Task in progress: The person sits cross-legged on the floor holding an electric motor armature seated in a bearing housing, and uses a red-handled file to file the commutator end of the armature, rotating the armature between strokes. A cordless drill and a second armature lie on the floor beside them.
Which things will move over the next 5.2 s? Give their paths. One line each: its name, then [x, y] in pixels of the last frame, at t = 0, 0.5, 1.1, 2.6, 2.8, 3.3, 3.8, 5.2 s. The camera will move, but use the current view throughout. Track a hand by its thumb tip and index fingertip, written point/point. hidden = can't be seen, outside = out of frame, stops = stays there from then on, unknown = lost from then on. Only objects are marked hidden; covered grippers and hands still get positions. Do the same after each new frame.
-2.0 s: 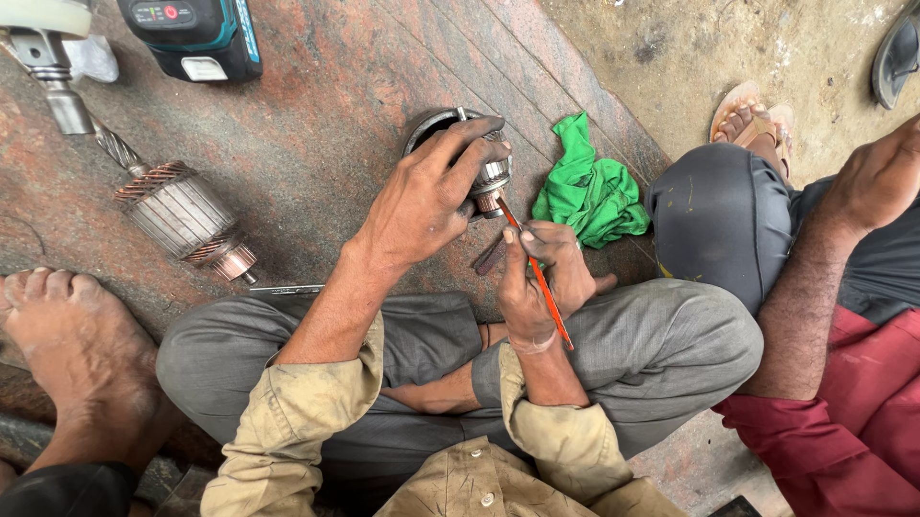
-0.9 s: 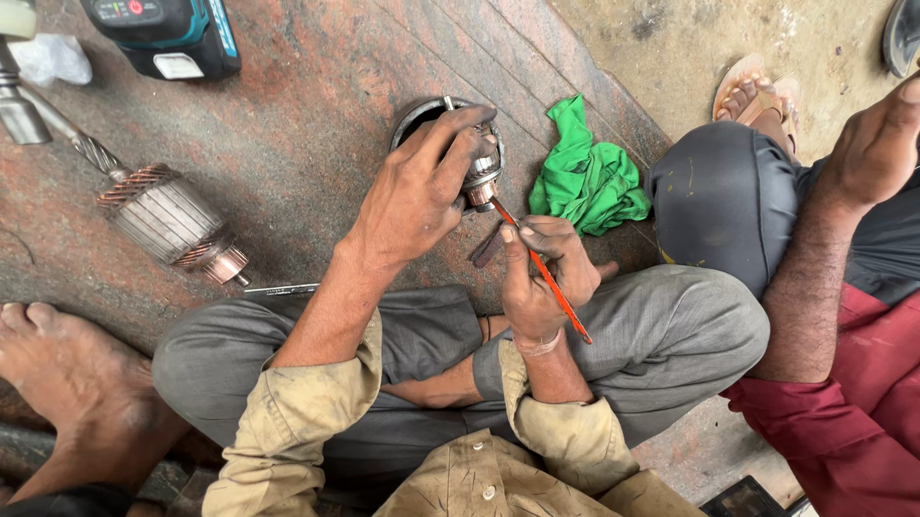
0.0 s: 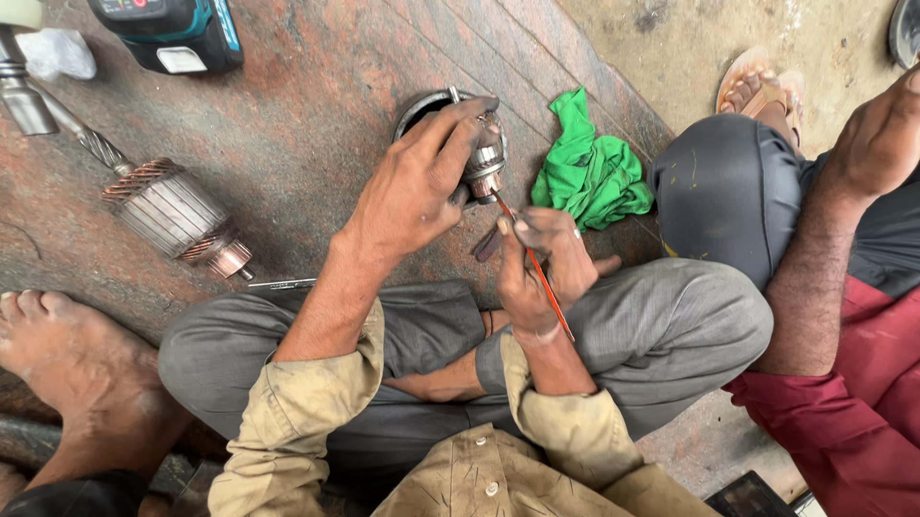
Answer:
thin red file blade: [533, 264] [552, 267] [528, 268] [526, 256] [521, 264] [547, 260] [532, 253] [527, 260]
left hand: [453, 187]/[483, 114] [453, 186]/[479, 124] [460, 184]/[486, 139] [462, 183]/[509, 134] [464, 175]/[499, 131] [460, 179]/[500, 134] [464, 181]/[502, 130] [458, 186]/[508, 137]

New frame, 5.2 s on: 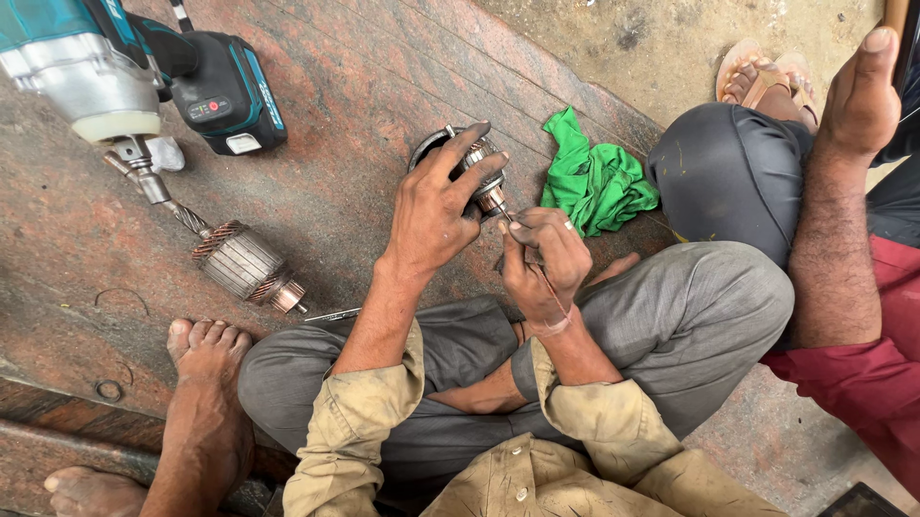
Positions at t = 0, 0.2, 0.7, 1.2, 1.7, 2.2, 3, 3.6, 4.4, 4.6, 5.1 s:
thin red file blade: [532, 258] [532, 264] [533, 270] [562, 256] [542, 254] [532, 257] [538, 248] [551, 257] [554, 251] [550, 252] [545, 249]
left hand: [465, 205]/[499, 157] [466, 210]/[499, 158] [471, 211]/[501, 160] [471, 202]/[494, 158] [465, 203]/[490, 160] [463, 200]/[486, 161] [463, 197]/[485, 161] [461, 196]/[482, 155] [473, 201]/[480, 156] [472, 202]/[495, 138] [469, 203]/[496, 134]
right hand: [505, 222]/[520, 231] [507, 224]/[518, 236] [509, 226]/[521, 240] [524, 226]/[544, 228] [509, 220]/[527, 226] [504, 219]/[520, 228] [510, 217]/[527, 219] [518, 223]/[538, 229] [516, 220]/[537, 222] stops

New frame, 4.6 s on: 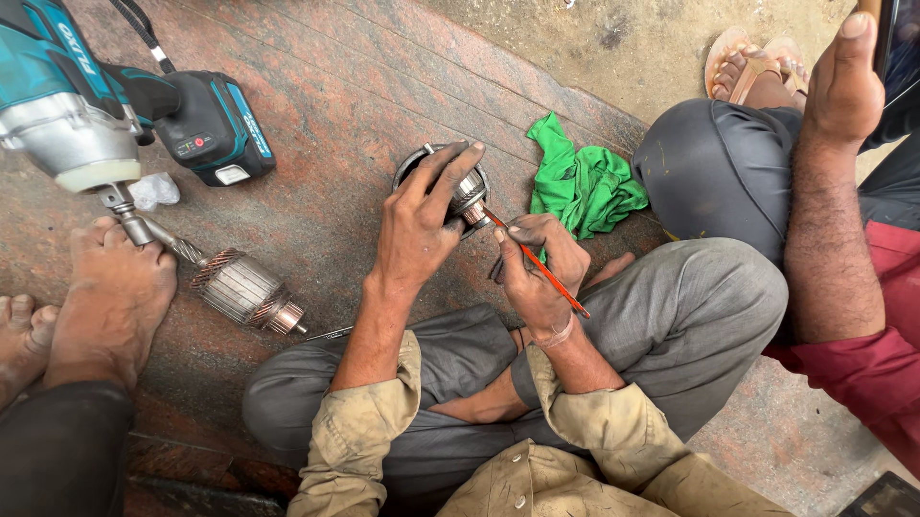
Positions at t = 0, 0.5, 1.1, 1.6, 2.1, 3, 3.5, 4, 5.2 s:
thin red file blade: [536, 261] [531, 259] [536, 269] [544, 259] [532, 257] [541, 264] [531, 268] [548, 264] [515, 270]
left hand: [457, 216]/[473, 152] [455, 217]/[473, 149] [455, 221]/[471, 157] [453, 217]/[471, 160] [455, 216]/[471, 159] [456, 216]/[461, 172] [457, 209]/[458, 171] [458, 211]/[454, 178] [457, 201]/[466, 163]
right hand: [502, 231]/[521, 234] [497, 228]/[517, 231] [505, 234]/[524, 239] [505, 230]/[524, 232] [501, 229]/[519, 229] [504, 232]/[524, 236] [502, 232]/[521, 241] [510, 232]/[530, 237] [492, 243]/[508, 253]

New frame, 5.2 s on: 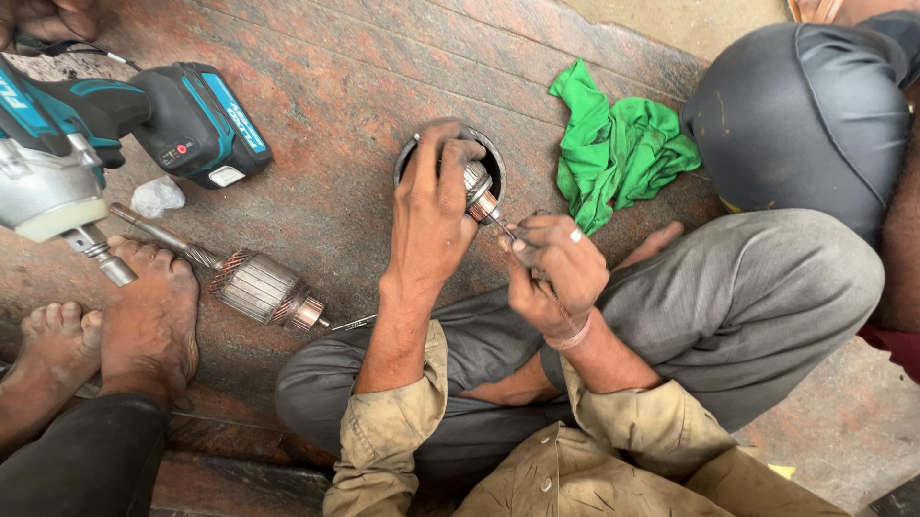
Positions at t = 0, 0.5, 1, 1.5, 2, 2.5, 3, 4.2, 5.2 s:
thin red file blade: [535, 269] [534, 269] [560, 277] [559, 274] [539, 274] [540, 270] [567, 273] [558, 266] [550, 256]
right hand: [508, 237]/[525, 251] [500, 223]/[520, 241] [518, 235]/[539, 245] [509, 238]/[536, 245] [501, 227]/[522, 242] [497, 222]/[523, 243] [520, 231]/[543, 240] [515, 225]/[541, 233] [510, 213]/[538, 222]

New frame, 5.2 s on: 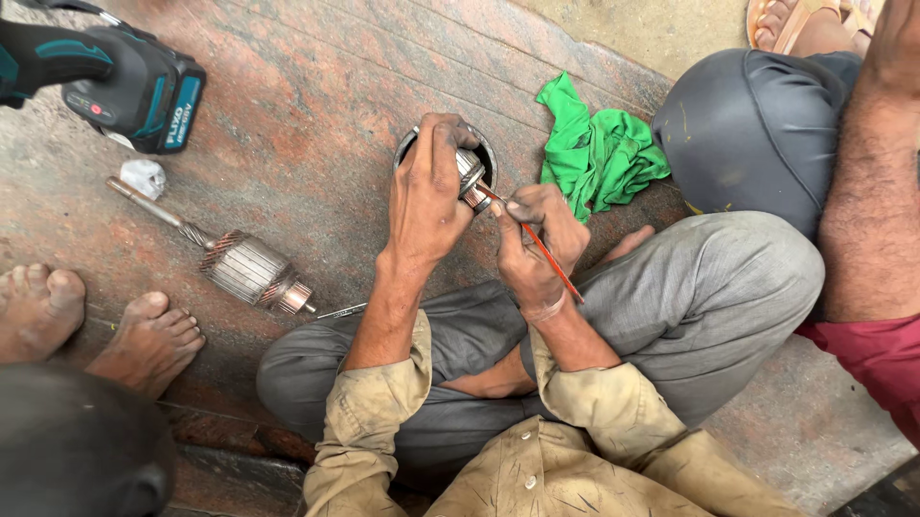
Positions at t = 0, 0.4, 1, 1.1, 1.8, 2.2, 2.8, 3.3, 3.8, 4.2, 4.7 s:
thin red file blade: [532, 241] [530, 239] [534, 239] [538, 240] [525, 252] [531, 242] [545, 249] [532, 249] [539, 249] [533, 236] [568, 229]
right hand: [497, 200]/[522, 209] [496, 201]/[519, 211] [496, 203]/[520, 211] [500, 210]/[523, 217] [494, 208]/[512, 222] [490, 207]/[518, 218] [501, 213]/[526, 222] [493, 202]/[517, 217] [501, 214]/[525, 224] [493, 198]/[520, 206] [518, 203]/[543, 206]

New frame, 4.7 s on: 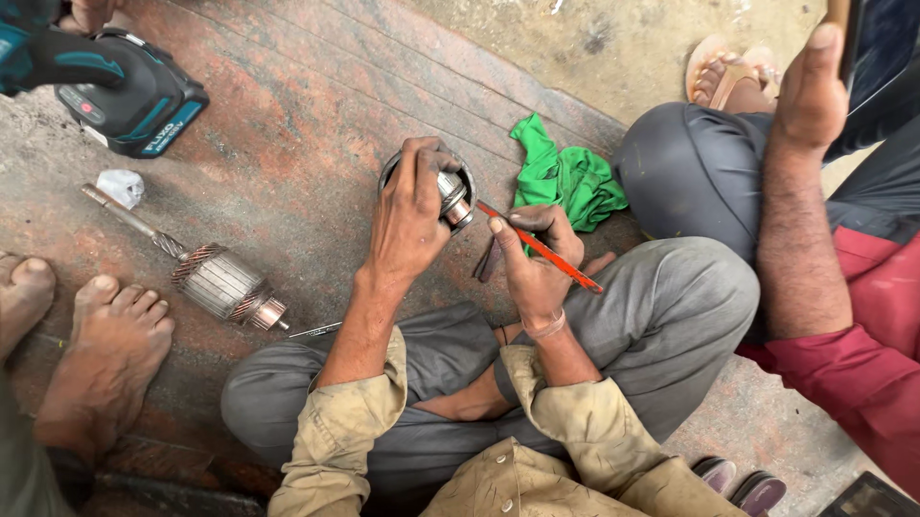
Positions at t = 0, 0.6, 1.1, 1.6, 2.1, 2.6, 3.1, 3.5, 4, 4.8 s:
thin red file blade: [539, 247] [512, 262] [504, 260] [510, 265] [510, 262] [508, 262] [515, 279] [506, 268] [501, 277] [535, 264]
right hand: [495, 222]/[517, 226] [476, 231]/[498, 239] [467, 220]/[492, 231] [471, 231]/[498, 242] [473, 232]/[497, 242] [466, 226]/[495, 238] [472, 236]/[495, 247] [473, 233]/[497, 247] [466, 231]/[486, 247] [489, 235]/[512, 238]

